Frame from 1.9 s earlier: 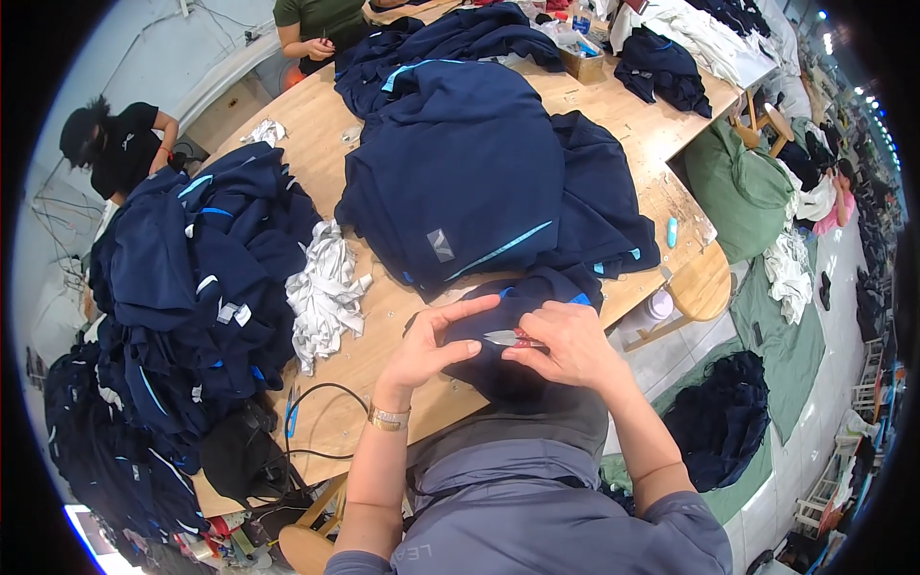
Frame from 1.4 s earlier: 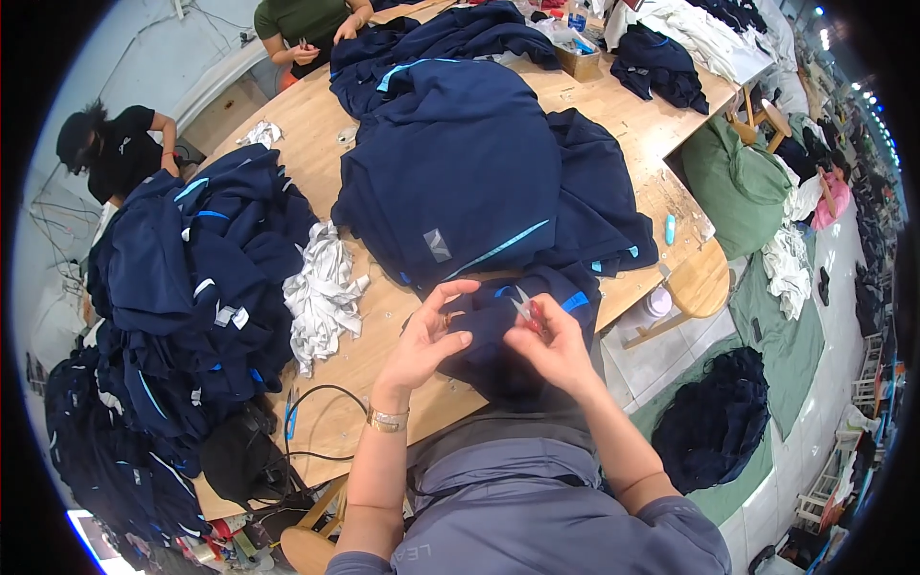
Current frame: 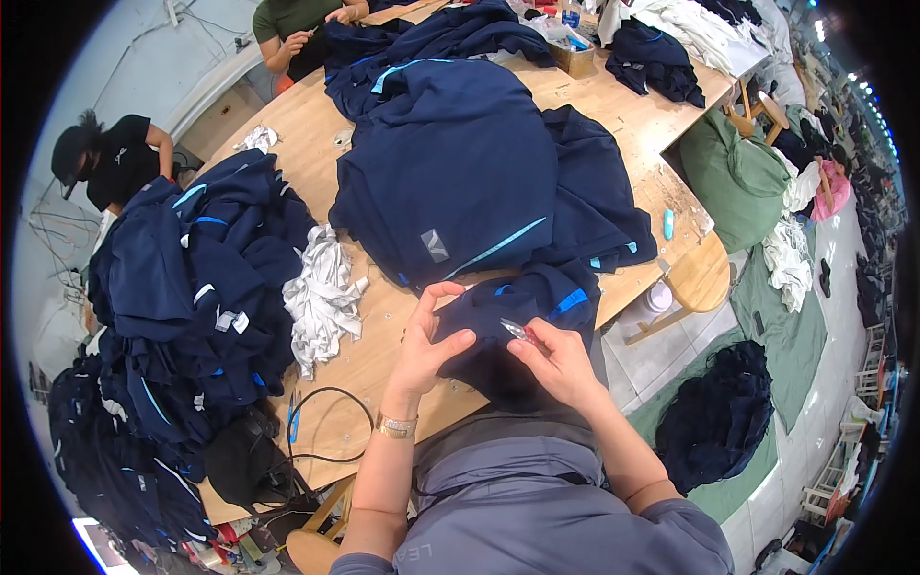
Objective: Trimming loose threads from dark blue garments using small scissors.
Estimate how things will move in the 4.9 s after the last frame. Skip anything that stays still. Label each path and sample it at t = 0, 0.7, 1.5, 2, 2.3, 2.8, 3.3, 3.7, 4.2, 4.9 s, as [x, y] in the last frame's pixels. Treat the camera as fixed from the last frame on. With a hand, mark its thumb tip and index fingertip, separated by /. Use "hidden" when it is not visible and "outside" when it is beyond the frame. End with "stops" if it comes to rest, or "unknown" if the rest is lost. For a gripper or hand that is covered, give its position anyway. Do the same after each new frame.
red-handled thread snips: [523, 333] [506, 334] [580, 289] [573, 275] [544, 300] [604, 284] [561, 308] [561, 307] [590, 281] [513, 338]
left hand: [471, 329]/[465, 294] [463, 322]/[457, 305] [459, 334]/[462, 286] [495, 331]/[489, 310] [501, 339]/[486, 312] [532, 395]/[514, 349] [481, 337]/[483, 329] [486, 339]/[479, 328] [484, 347]/[483, 327] [481, 346]/[482, 324]
right hand: [507, 348]/[531, 349] [491, 348]/[517, 346] [542, 324]/[566, 311] [539, 295]/[561, 287] [505, 317]/[539, 308] [563, 291]/[580, 292] [522, 333]/[542, 322] [515, 335]/[537, 318] [530, 307]/[559, 301] [504, 354]/[531, 344]

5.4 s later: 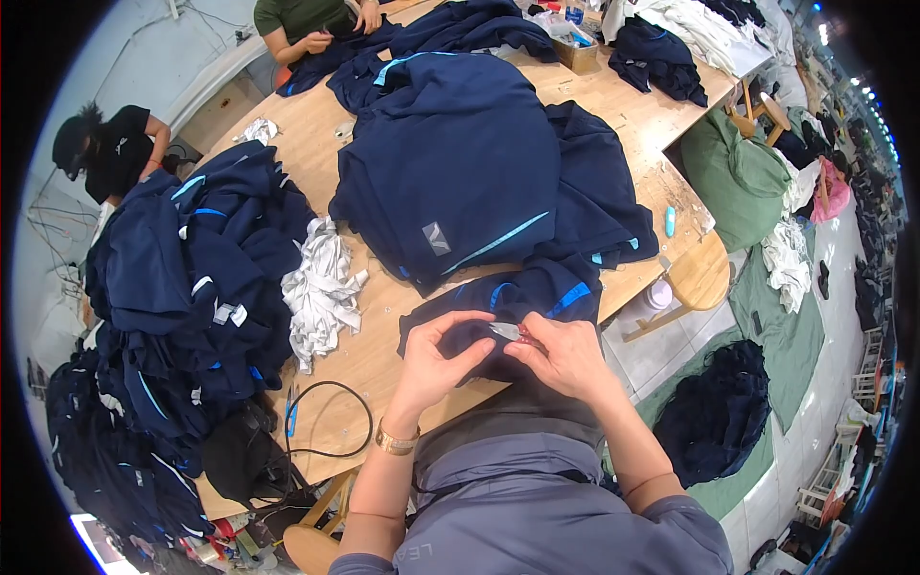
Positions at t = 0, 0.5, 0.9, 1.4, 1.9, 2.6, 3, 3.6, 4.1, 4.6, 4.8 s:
red-handled thread snips: [516, 333] [520, 324] [525, 326] [520, 330] [511, 332] [557, 314] [540, 296] [571, 265] [555, 265] [566, 272] [588, 274]
navy garment with bright blue trim: [506, 316] [504, 313] [502, 317] [500, 313] [506, 308] [497, 318] [497, 317] [500, 318] [523, 327] [517, 342] [512, 346]
left hand: [489, 343]/[490, 321] [494, 344]/[494, 322] [489, 342]/[490, 322] [482, 330]/[473, 311] [487, 334]/[476, 318] [439, 298]/[431, 284] [452, 332]/[444, 319] [423, 333]/[423, 316] [492, 323]/[493, 275] [477, 328]/[481, 312] [480, 330]/[475, 313]
right hand: [507, 349]/[536, 341] [513, 341]/[536, 332] [501, 335]/[510, 312] [502, 342]/[530, 340] [496, 346]/[526, 343] [517, 327]/[554, 323] [511, 324]/[537, 307] [559, 283]/[560, 280] [551, 283]/[543, 278] [545, 283]/[553, 284] [538, 287]/[567, 290]

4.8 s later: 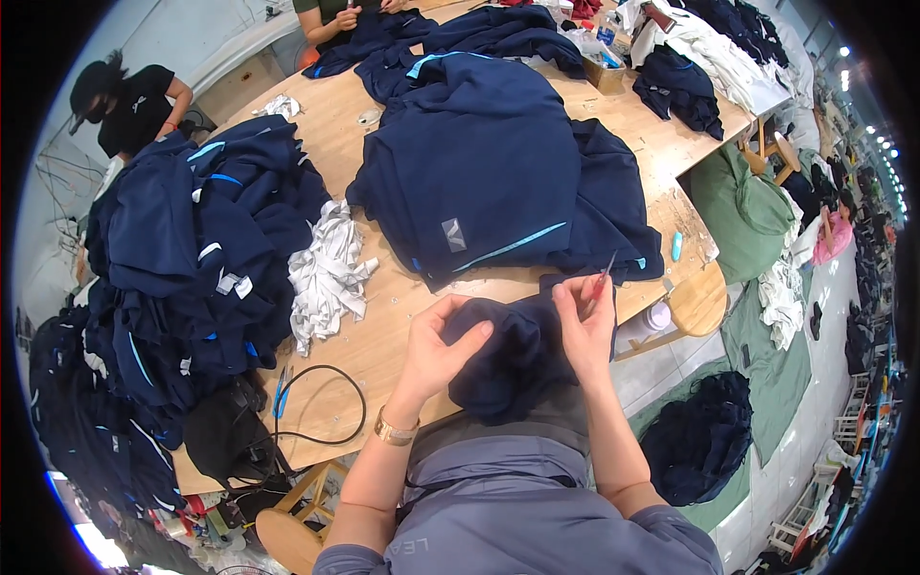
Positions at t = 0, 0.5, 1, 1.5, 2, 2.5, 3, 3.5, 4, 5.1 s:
red-handled thread snips: [599, 285] [629, 271] [530, 299] [559, 288] [562, 296] [560, 309] [528, 353] [571, 324] [566, 338] [528, 227]
navy garment with bright blue trim: [517, 348] [516, 348] [517, 356] [529, 364] [526, 367] [531, 354] [527, 351] [523, 348] [511, 340] [494, 318]
left hand: [491, 328]/[487, 311] [475, 330]/[484, 315] [490, 338]/[503, 328] [507, 336]/[505, 313] [515, 345]/[514, 336] [497, 338]/[497, 331] unknown
right hand: [550, 292]/[577, 298] [572, 293]/[599, 294] [518, 316]/[536, 307] [521, 318]/[545, 310] [525, 324]/[545, 316] [563, 317]/[562, 339] [524, 363]/[549, 367] [551, 340]/[570, 339] [531, 357]/[552, 344] [518, 228]/[523, 220]

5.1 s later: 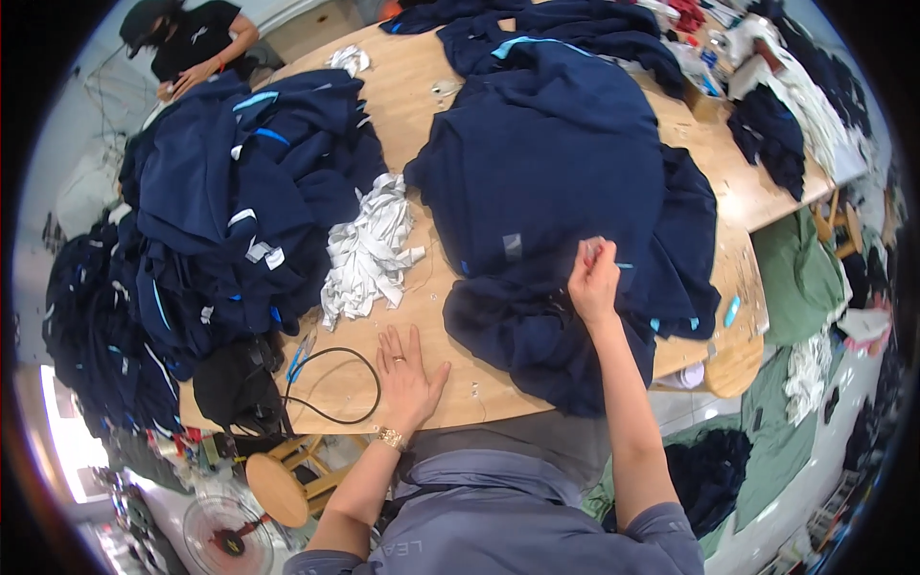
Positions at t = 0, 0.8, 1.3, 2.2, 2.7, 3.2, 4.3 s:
red-handled thread snips: [592, 253] [587, 267] [482, 202] [403, 203] [507, 244] [449, 327] [451, 387]
navy garment with bright blue trim: [532, 338] [532, 338] [491, 330] [398, 372] [432, 355] [382, 355] [372, 359]
left hand: [444, 368]/[409, 330] [450, 374]/[415, 334] [482, 335]/[433, 275] [334, 345]/[321, 335] [385, 334]/[408, 330] [384, 347]/[411, 348] [354, 350]/[381, 343]
right hand: [582, 251]/[589, 244] [573, 251]/[581, 260] [451, 245]/[476, 242] [379, 237]/[389, 227] [471, 268]/[495, 266] [454, 333]/[433, 317] [442, 426]/[455, 400]

